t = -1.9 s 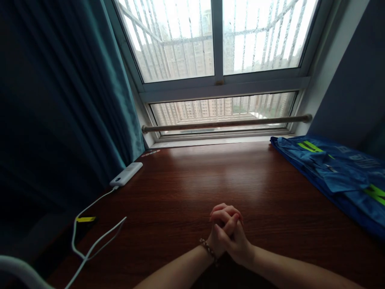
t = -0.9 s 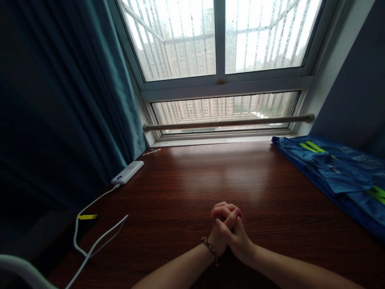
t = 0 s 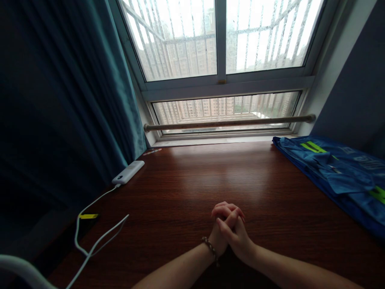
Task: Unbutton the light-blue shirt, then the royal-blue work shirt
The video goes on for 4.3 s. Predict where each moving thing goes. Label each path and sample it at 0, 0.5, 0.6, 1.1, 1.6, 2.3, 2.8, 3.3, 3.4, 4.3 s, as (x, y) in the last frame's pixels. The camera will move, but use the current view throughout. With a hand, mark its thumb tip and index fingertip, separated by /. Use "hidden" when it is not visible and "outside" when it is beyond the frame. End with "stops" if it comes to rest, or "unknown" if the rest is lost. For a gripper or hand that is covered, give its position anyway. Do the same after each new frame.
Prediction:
light-blue shirt with neon stripes: (342, 173) (342, 173) (342, 173) (342, 173) (342, 173) (342, 173) (342, 173) (342, 173) (342, 173) (348, 177)
left hand: (238, 211)/(242, 222) (238, 211)/(242, 221) (238, 210)/(242, 222) (238, 211)/(242, 222) (238, 210)/(243, 221) (237, 209)/(242, 221) (237, 210)/(242, 221) (236, 207)/(241, 219) (232, 202)/(237, 210) (253, 229)/(256, 235)
right hand: (219, 219)/(215, 218) (219, 220)/(215, 218) (219, 219)/(215, 218) (219, 219)/(214, 217) (219, 219)/(215, 218) (219, 219)/(215, 218) (219, 218)/(215, 217) (218, 216)/(212, 216) (215, 217)/(209, 209) (319, 176)/(333, 176)

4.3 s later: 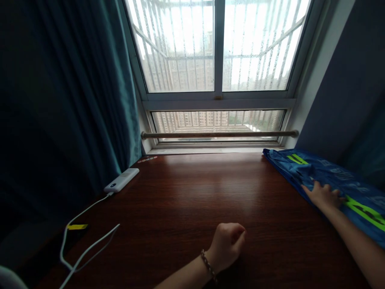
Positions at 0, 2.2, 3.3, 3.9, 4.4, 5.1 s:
light-blue shirt with neon stripes: (325, 186) (222, 188) (224, 212) (220, 209) (221, 212) (221, 213)
right hand: (303, 185)/(314, 186) (260, 145)/(257, 144) (250, 197)/(247, 200) (223, 179)/(220, 176) (225, 178)/(220, 174) (221, 178)/(218, 175)

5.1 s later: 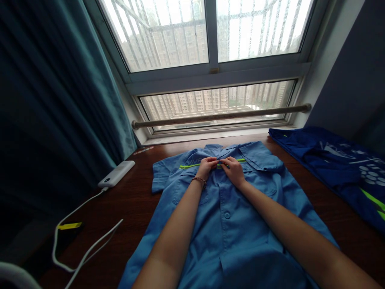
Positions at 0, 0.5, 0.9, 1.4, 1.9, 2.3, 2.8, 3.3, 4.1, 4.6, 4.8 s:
left hand: (220, 161)/(217, 159) (220, 163)/(216, 160) (222, 164)/(218, 162) (221, 163)/(220, 162) (220, 167)/(222, 161) (220, 165)/(220, 163) (219, 164)/(219, 164) (218, 165)/(219, 164) (222, 164)/(219, 163) (216, 164)/(212, 169) (217, 164)/(213, 169)
right hand: (222, 164)/(220, 161) (221, 165)/(220, 164) (222, 165)/(221, 167) (223, 164)/(224, 167) (226, 163)/(222, 162) (225, 164)/(217, 162) (223, 164)/(219, 166) (222, 165)/(216, 165) (236, 156)/(234, 153) (221, 169)/(217, 167) (221, 169)/(218, 169)

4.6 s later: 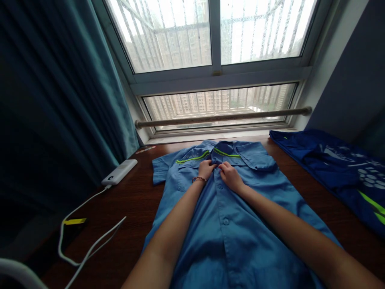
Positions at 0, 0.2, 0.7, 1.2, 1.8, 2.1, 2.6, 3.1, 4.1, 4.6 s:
left hand: (217, 165)/(213, 169) (218, 165)/(214, 170) (219, 165)/(218, 168) (217, 165)/(217, 167) (222, 171)/(222, 167) (222, 170)/(221, 168) (226, 182)/(221, 181) (215, 169)/(215, 171) (219, 169)/(215, 167) (218, 172)/(219, 167)
right hand: (222, 169)/(218, 168) (222, 170)/(219, 169) (222, 170)/(220, 169) (221, 169)/(220, 170) (222, 167)/(222, 171) (226, 163)/(225, 165) (229, 159)/(231, 162) (221, 174)/(220, 174) (218, 170)/(215, 172) (218, 168)/(218, 169)

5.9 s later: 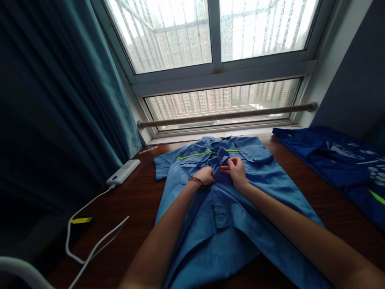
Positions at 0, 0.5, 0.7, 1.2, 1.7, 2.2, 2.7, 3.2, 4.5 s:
left hand: (216, 183)/(212, 184) (220, 171)/(217, 175) (219, 170)/(217, 173) (218, 169)/(218, 171) (222, 175)/(222, 169) (222, 181)/(220, 176) (207, 175)/(211, 170) (228, 183)/(220, 184) (218, 174)/(214, 173)
right hand: (227, 158)/(229, 161) (220, 179)/(217, 177) (219, 177)/(217, 175) (219, 172)/(219, 174) (220, 171)/(221, 172) (223, 169)/(224, 173) (228, 163)/(228, 168) (227, 161)/(228, 160) (219, 180)/(215, 181)

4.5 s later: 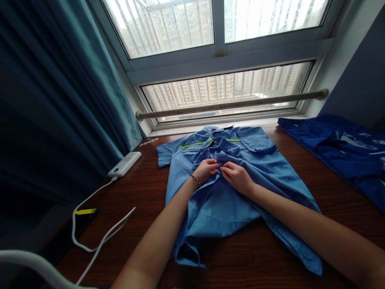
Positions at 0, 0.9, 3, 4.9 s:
left hand: (222, 165)/(218, 165) (220, 162)/(220, 165) (198, 164)/(189, 149) unknown
right hand: (223, 172)/(219, 173) (223, 168)/(222, 169) (249, 149)/(255, 138) (233, 161)/(230, 159)

